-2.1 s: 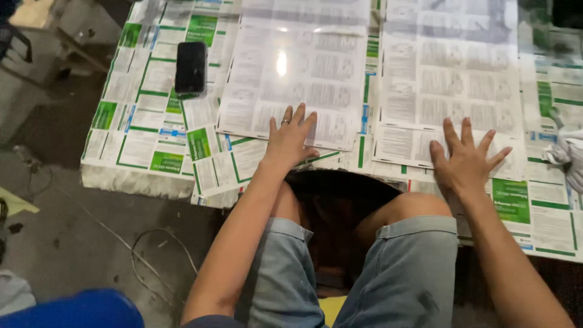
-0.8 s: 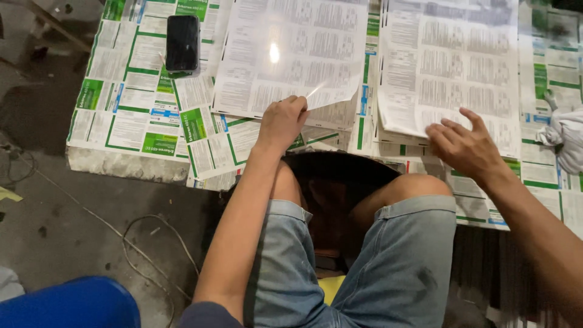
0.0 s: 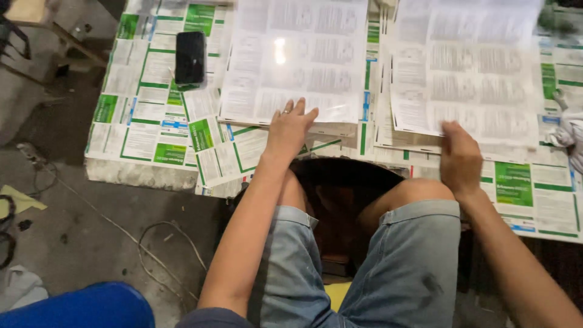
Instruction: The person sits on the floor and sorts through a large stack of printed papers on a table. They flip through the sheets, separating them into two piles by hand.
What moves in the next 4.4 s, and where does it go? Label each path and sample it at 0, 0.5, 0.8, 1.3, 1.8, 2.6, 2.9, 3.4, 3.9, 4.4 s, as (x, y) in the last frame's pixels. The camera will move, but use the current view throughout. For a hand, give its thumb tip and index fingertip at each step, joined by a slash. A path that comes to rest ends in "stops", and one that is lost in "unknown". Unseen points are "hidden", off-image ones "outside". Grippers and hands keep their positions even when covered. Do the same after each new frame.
printed paper sheet: (296, 53) (300, 45) (301, 31) (306, 7) outside hidden hidden hidden hidden hidden
printed paper sheet: (463, 66) (458, 69) (454, 68) (450, 68) (452, 47) outside hidden hidden hidden hidden
printed paper sheet: hidden hidden (322, 90) (322, 90) (322, 90) (302, 51) (304, 56) (302, 53) (292, 56) (307, 37)
printed paper sheet: hidden hidden hidden hidden hidden (451, 98) (451, 81) (457, 73) (459, 74) (464, 69)
left hand: (305, 122)/(316, 110) (307, 117)/(315, 102) (309, 100)/(316, 85) (313, 93)/(316, 74) (302, 139)/(306, 114) (304, 119)/(299, 121) (305, 117)/(303, 114) (302, 118)/(305, 110) (301, 118)/(306, 115) (307, 106)/(312, 97)
right hand: (449, 141)/(449, 127) (447, 145)/(450, 133) (443, 145)/(444, 133) (443, 144)/(445, 130) (438, 125)/(447, 106) (413, 164)/(428, 110) (421, 151)/(421, 127) (437, 125)/(446, 121) (439, 141)/(440, 128) (447, 143)/(450, 129)

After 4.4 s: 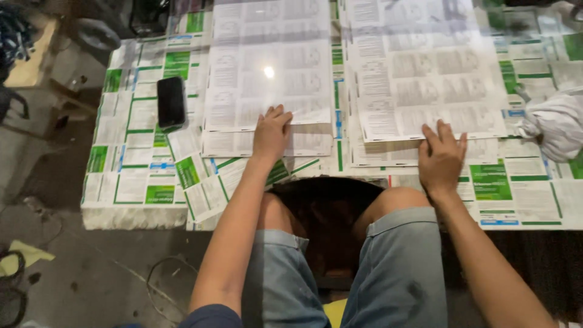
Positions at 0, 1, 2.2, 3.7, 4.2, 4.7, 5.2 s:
printed paper sheet: (271, 66) (269, 17) hidden hidden hidden hidden hidden
printed paper sheet: (425, 73) (426, 70) (404, 11) hidden hidden hidden hidden
printed paper sheet: (268, 144) (268, 144) (233, 103) (239, 82) (270, 83) (270, 59) (265, 32)
printed paper sheet: hidden (424, 155) (424, 155) (429, 75) (438, 89) (418, 88) (417, 80)
left hand: (288, 125)/(291, 116) (302, 165)/(294, 123) (290, 143)/(286, 144) (284, 122)/(290, 109) (295, 140)/(299, 125) (293, 115)/(297, 103) (301, 118)/(297, 96)
right hand: (425, 143)/(425, 129) (429, 144)/(430, 127) (397, 160)/(408, 107) (437, 125)/(443, 125) (430, 159)/(427, 137) (421, 155)/(421, 150) (422, 155)/(423, 142)

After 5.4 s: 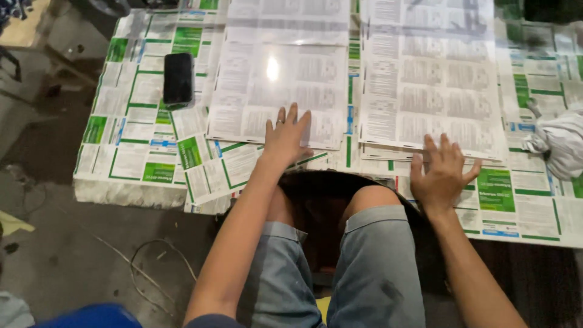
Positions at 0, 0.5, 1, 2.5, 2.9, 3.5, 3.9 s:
printed paper sheet: (430, 80) (426, 50) (420, 29) hidden hidden hidden hidden
printed paper sheet: (281, 89) (281, 89) (276, 74) (265, 65) (271, 70) (285, 56) (285, 42)
printed paper sheet: hidden (395, 117) (395, 117) (400, 71) (417, 89) (436, 88) (432, 88)
left hand: (308, 155)/(308, 113) (294, 136)/(300, 128) (295, 134)/(298, 128) (290, 105)/(292, 98) (292, 130)/(296, 127) (293, 114)/(299, 105) (296, 97)/(296, 77)
right hand: (417, 157)/(428, 137) (402, 135)/(422, 107) (395, 113)/(416, 80) (438, 127)/(433, 121) (419, 148)/(415, 140) (432, 160)/(431, 147) (431, 159)/(429, 145)

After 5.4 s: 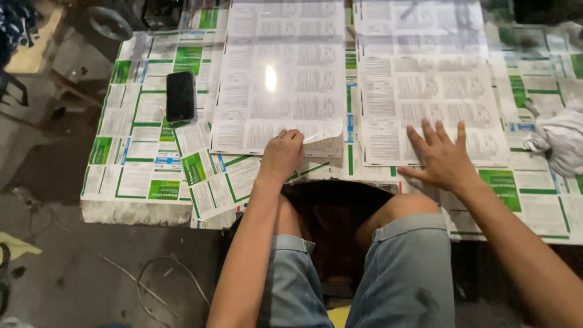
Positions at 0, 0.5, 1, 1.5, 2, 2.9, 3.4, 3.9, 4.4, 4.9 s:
printed paper sheet: (281, 87) (284, 89) (282, 86) (282, 83) (283, 83) (285, 73) (283, 48) (283, 19) hidden hidden
printed paper sheet: (430, 108) (430, 108) (434, 94) (433, 91) (434, 83) (437, 77) (431, 78) (434, 77) (430, 65) (431, 45)
left hand: (299, 145)/(298, 141) (300, 142)/(298, 138) (300, 140)/(298, 137) (299, 139)/(298, 136) (299, 143)/(301, 135) (303, 137)/(307, 131) (302, 109)/(306, 102) (319, 138)/(315, 111) (299, 148)/(301, 141) (299, 144)/(301, 139)
right hand: (400, 172)/(411, 126) (401, 159)/(385, 144) (415, 156)/(409, 145) (412, 145)/(416, 136) (425, 124)/(423, 121) (438, 154)/(434, 140) (433, 152)/(429, 137) (431, 152)/(429, 134) (410, 145)/(425, 120) (412, 115)/(426, 89)

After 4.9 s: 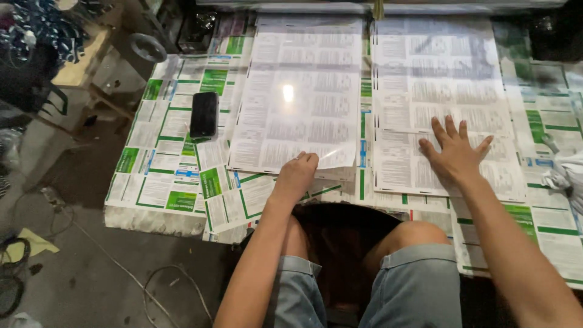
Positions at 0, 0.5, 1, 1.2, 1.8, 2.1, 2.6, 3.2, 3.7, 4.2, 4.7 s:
printed paper sheet: (440, 77) (432, 56) hidden hidden hidden hidden hidden hidden hidden hidden hidden
printed paper sheet: (297, 111) (297, 117) (289, 115) (280, 106) (294, 105) (296, 111) (299, 81) (294, 63) hidden hidden hidden
printed paper sheet: (446, 164) (446, 164) (449, 130) (464, 120) (459, 122) (460, 121) (454, 114) (440, 111) (434, 94) (431, 83) hidden
printed paper sheet: hidden hidden hidden hidden hidden hidden (310, 149) (310, 149) (321, 110) (317, 113) (290, 124)
left hand: (309, 166)/(311, 162) (313, 162)/(313, 159) (305, 154)/(312, 142) (305, 157)/(313, 144) (313, 157)/(317, 148) (313, 163)/(318, 154) (307, 135)/(315, 127) (315, 185)/(316, 141) (301, 174)/(308, 167) (310, 170)/(306, 168) (306, 169)/(306, 165)
right hand: (421, 142)/(436, 118) (405, 200)/(414, 149) (446, 174)/(440, 170) (453, 167)/(450, 162) (442, 179)/(439, 164) (440, 179)/(437, 164) (441, 182)/(439, 165) (426, 177)/(435, 157) (410, 153)/(429, 127) (401, 184)/(413, 138) (402, 198)/(404, 161)

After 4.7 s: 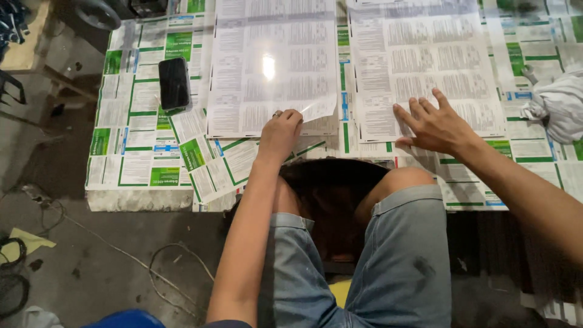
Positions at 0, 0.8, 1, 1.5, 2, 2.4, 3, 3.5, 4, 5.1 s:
printed paper sheet: (273, 66) (280, 59) (283, 58) (277, 46) (274, 21) (275, 22) hidden hidden hidden hidden
printed paper sheet: (425, 73) (443, 48) (449, 50) (435, 40) (419, 32) (413, 34) (423, 21) hidden hidden hidden
printed paper sheet: hidden hidden hidden (279, 97) (279, 97) (279, 97) (301, 46) (303, 52) (288, 61) (270, 66)
printed paper sheet: hidden hidden hidden hidden hidden hidden (437, 65) (437, 65) (437, 65) (418, 60)
left hand: (299, 125)/(299, 120) (300, 126)/(304, 114) (302, 128)/(306, 113) (297, 113)/(302, 98) (300, 82)/(300, 59) (305, 145)/(301, 106) (295, 134)/(301, 119) (299, 126)/(301, 118) (296, 126)/(298, 119) (291, 123)/(295, 110)
right hand: (398, 143)/(399, 104) (430, 116)/(422, 114) (425, 123)/(421, 120) (423, 120)/(421, 110) (429, 115)/(429, 106) (419, 114)/(422, 97) (402, 81)/(413, 54) (393, 140)/(397, 97) (406, 142)/(391, 98) (425, 116)/(433, 114)

